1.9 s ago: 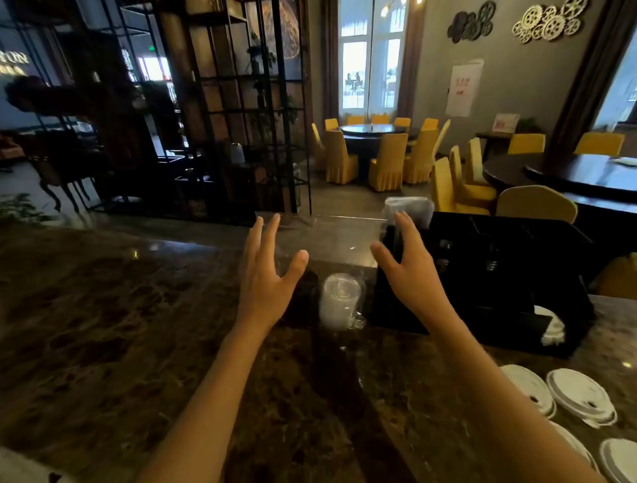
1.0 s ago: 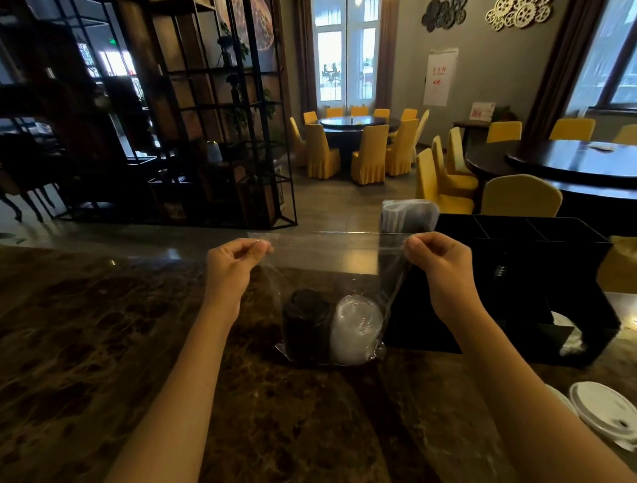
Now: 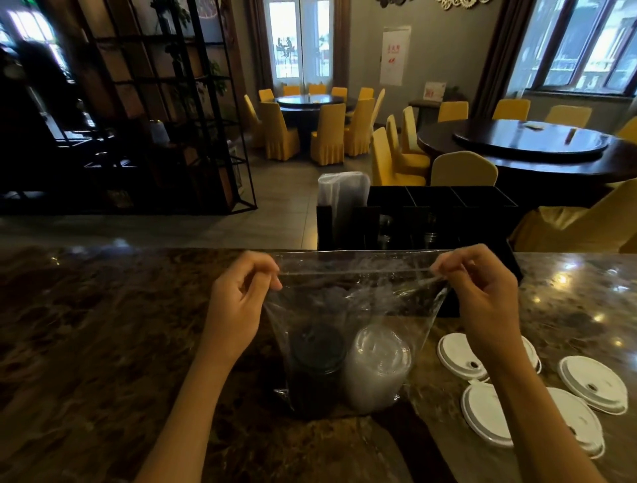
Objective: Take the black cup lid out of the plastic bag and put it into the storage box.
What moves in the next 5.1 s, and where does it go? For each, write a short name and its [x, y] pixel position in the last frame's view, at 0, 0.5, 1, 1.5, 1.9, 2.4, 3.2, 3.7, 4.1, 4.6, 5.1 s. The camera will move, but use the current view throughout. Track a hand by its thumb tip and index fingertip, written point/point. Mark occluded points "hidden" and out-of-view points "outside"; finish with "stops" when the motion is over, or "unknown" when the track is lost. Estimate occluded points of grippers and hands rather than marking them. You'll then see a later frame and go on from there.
clear plastic bag: [348, 331] [345, 333] [347, 333] [347, 332] [348, 327] [350, 322] [352, 312] [359, 305] [362, 315] [365, 312] [353, 309]
stack of black cup lids: [316, 368] [316, 368] [316, 368] [316, 368] [316, 368] [316, 368] [316, 368] [314, 365] [312, 371] [300, 357] [276, 347]
left hand: [265, 271]/[278, 265] [281, 297]/[284, 282] [273, 283]/[277, 270] [269, 277]/[273, 276] [266, 263]/[273, 263] [260, 242]/[270, 246] [232, 266]/[257, 260] [277, 374]/[277, 362] [284, 375]/[277, 367] [267, 366]/[255, 365] [254, 362]/[265, 357]
right hand: [446, 265]/[441, 264] [420, 292]/[418, 270] [435, 277]/[428, 266] [436, 268]/[431, 269] [445, 248]/[437, 256] [450, 221]/[439, 234] [331, 290]/[328, 300] [306, 348]/[316, 337] [299, 366]/[303, 366] [300, 333]/[313, 337] [286, 331]/[283, 340]

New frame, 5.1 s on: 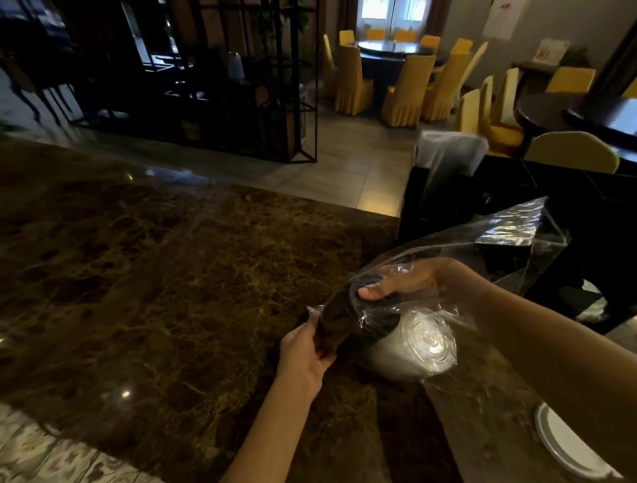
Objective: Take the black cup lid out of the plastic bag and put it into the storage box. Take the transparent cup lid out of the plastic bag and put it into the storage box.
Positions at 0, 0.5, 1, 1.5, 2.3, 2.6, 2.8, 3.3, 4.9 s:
clear plastic bag: [433, 289] [405, 273] [352, 263] [328, 258] [328, 258] [328, 258] [328, 258] [328, 258] [389, 285]
stack of black cup lids: [360, 311] [338, 295] [316, 251] [313, 208] [565, 149] [475, 201] [452, 208] [434, 229] hidden
stack of transparent cup lids: [413, 347] [413, 347] [413, 347] [413, 347] [413, 347] [413, 347] [413, 347] [413, 347] [337, 323]
left hand: [318, 316]/[328, 313] [295, 313]/[304, 312] [256, 313]/[263, 313] [260, 191]/[251, 168] [558, 122]/[539, 97] [466, 174]/[452, 163] [444, 186]/[435, 175] [428, 217]/[413, 203] [299, 336]/[282, 334]
right hand: [368, 296]/[359, 303] [338, 275]/[336, 283] [307, 229]/[309, 247] [303, 184]/[314, 212] [584, 202]/[559, 198] [489, 249]/[464, 241] [442, 253]/[432, 244] [435, 261]/[419, 252] [346, 308]/[335, 304]

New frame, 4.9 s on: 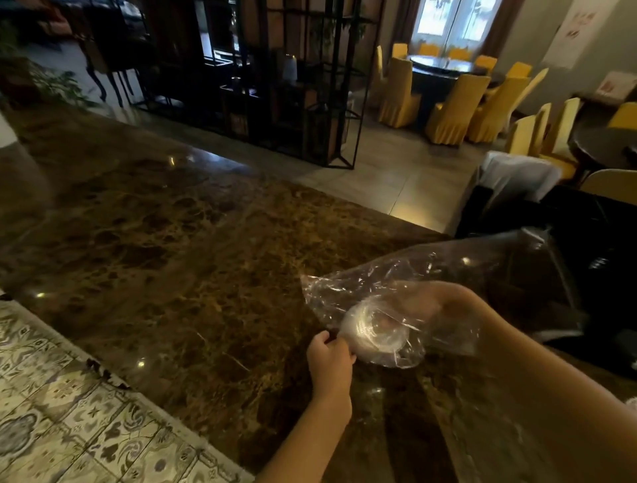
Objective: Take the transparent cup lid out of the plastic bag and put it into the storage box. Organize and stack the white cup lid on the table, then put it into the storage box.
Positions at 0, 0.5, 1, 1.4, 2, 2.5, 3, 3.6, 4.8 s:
clear plastic bag: [438, 297] [447, 359] [411, 342] [338, 303] [323, 288] stops
stack of transparent cup lids: [378, 327] [391, 319] [378, 305] [440, 306] [532, 294] [559, 257] [537, 284] [525, 279] [525, 279]
white cup lid: [589, 411] [589, 411] [589, 411] [589, 411] [589, 411] [589, 411] [589, 411] [589, 411] outside
left hand: [344, 332]/[324, 328] [355, 298]/[357, 296] [328, 288]/[334, 293] [275, 275]/[272, 273] [497, 263]/[505, 246] [561, 241]/[561, 218] [542, 267]/[533, 265] [591, 307]/[591, 307] outside
right hand: [392, 313]/[380, 307] [396, 334]/[389, 332] [387, 297]/[371, 292] [454, 304]/[434, 295] [538, 288]/[535, 279] [557, 290]/[540, 279] [523, 303]/[527, 303] outside outside

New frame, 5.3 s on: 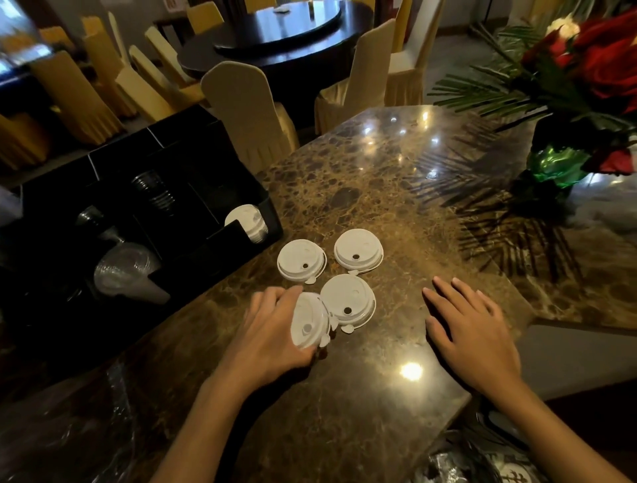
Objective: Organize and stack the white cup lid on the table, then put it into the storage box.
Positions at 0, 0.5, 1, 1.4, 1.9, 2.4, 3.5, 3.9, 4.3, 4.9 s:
white cup lid: [307, 319] [350, 297] [356, 249] [361, 246] [303, 247] [307, 255] [161, 414] [140, 435] [143, 441] [126, 447]
white cup lid: [302, 260] [302, 260] [302, 260] [302, 260] [302, 260] [314, 265] [237, 363] [226, 373] [231, 373] [223, 375]
white cup lid: [358, 250] [358, 250] [358, 250] [365, 258] [306, 259] [312, 263] [226, 369] [214, 380] [220, 381] [211, 383]
white cup lid: [348, 300] [348, 300] [356, 262] [363, 255] [305, 256] [311, 261] [214, 375] [202, 388] [209, 387] [199, 390]
white cup lid: [311, 322] [351, 303] [356, 257] [363, 252] [304, 252] [309, 258] [202, 382] [190, 395] [197, 396] [186, 398]
left hand: [319, 347]/[302, 285] [336, 316]/[378, 287] [340, 275]/[379, 239] [356, 275]/[386, 239] [304, 269]/[317, 225] [314, 281]/[320, 231] [219, 426]/[181, 327] [212, 436]/[181, 337] [233, 446]/[173, 345] [216, 433]/[177, 341]
right hand: [430, 315]/[427, 291] [430, 318]/[427, 292] [431, 317]/[426, 294] [432, 316]/[427, 293] [433, 316]/[428, 294] [432, 315]/[426, 293] [221, 408]/[198, 313] [206, 438]/[171, 341] [193, 421]/[175, 341] [204, 448]/[166, 337]

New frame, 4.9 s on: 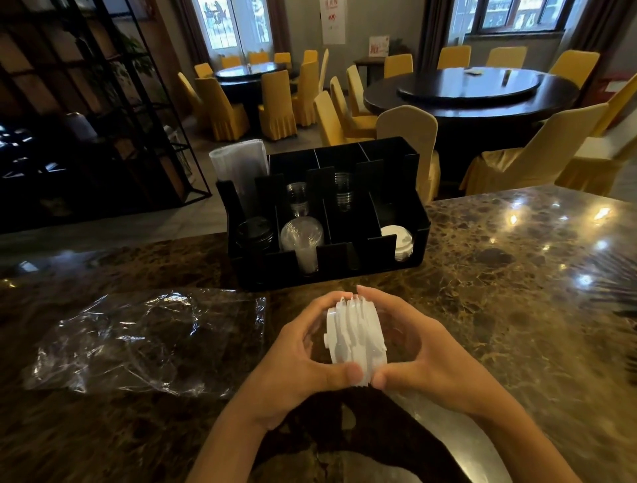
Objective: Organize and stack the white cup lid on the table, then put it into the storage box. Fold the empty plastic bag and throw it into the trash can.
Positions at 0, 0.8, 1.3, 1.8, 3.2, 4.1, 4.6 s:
clear plastic bag: [149, 344] [149, 344] [149, 344] [149, 344] [149, 344] [248, 325] [270, 349]
white cup lid: [338, 341] [362, 296] [406, 215] [401, 214] [392, 232] stops
white cup lid: [375, 341] [396, 288] [422, 208] [412, 207] hidden hidden hidden
white cup lid: [365, 341] [383, 294] [411, 219] [405, 218] hidden hidden hidden
white cup lid: [356, 341] [376, 295] [409, 218] [404, 218] hidden hidden hidden
white cup lid: [347, 341] [370, 295] [408, 217] [403, 216] hidden hidden hidden
left hand: [370, 375]/[354, 298] [391, 331]/[362, 261] [401, 236]/[396, 205] [400, 226]/[405, 219] [304, 288]/[309, 276] [40, 360]/[47, 371] [13, 427]/[40, 430]
right hand: [362, 379]/[356, 290] [374, 332]/[375, 276] [408, 239]/[394, 231] [401, 231]/[400, 234] [322, 288]/[310, 282] [203, 381]/[210, 369] [268, 386]/[262, 394]

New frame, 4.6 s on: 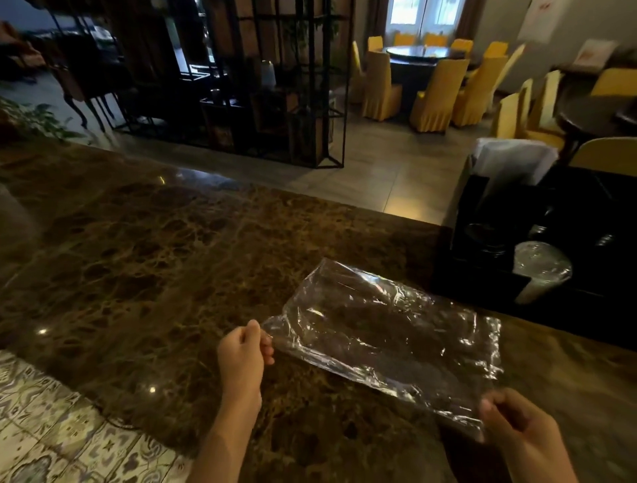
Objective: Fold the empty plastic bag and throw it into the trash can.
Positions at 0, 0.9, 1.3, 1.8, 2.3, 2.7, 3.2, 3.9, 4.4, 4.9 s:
clear plastic bag: [390, 344] [417, 403] [426, 404] [410, 395] [414, 391] [415, 383] [399, 387] [405, 379] [435, 396] [453, 400]
left hand: [252, 323]/[267, 336] [292, 404]/[290, 411] [297, 391]/[302, 401] [298, 392]/[302, 400] [297, 387]/[299, 397] [302, 382]/[306, 389] [346, 275]/[349, 284] [315, 281]/[319, 288] [353, 322]/[353, 297] [361, 368]/[345, 333]
right hand: [480, 413]/[482, 422] [540, 442]/[529, 442] [503, 317]/[494, 308] [373, 301]/[376, 310] [397, 285]/[399, 293] [391, 285]/[395, 289] [361, 293]/[363, 295] [417, 308]/[424, 314] [514, 334]/[517, 327] [381, 332]/[379, 310]

